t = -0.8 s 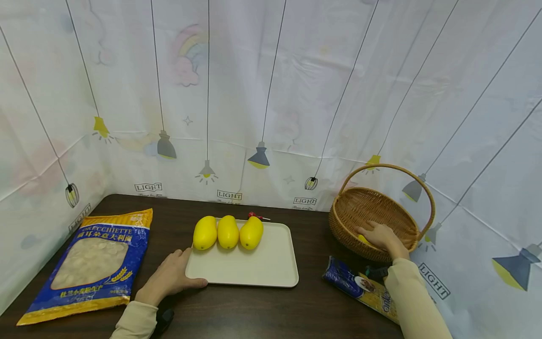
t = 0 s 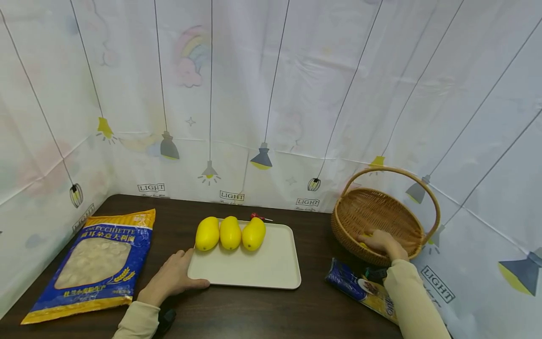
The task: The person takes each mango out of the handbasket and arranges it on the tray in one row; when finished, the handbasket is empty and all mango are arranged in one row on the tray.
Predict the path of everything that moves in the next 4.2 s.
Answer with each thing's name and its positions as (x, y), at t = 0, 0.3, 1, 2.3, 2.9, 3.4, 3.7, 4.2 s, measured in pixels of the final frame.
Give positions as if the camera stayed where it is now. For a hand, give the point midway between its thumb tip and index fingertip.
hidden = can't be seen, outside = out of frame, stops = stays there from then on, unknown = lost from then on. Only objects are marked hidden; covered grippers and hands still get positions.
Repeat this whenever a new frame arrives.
yellow mango: (368, 242) (369, 239) (369, 231) (344, 212) (302, 225) (284, 232) (279, 237) hidden
right hand: (366, 230) (368, 232) (371, 222) (348, 202) (307, 214) (288, 222) (284, 227) unknown

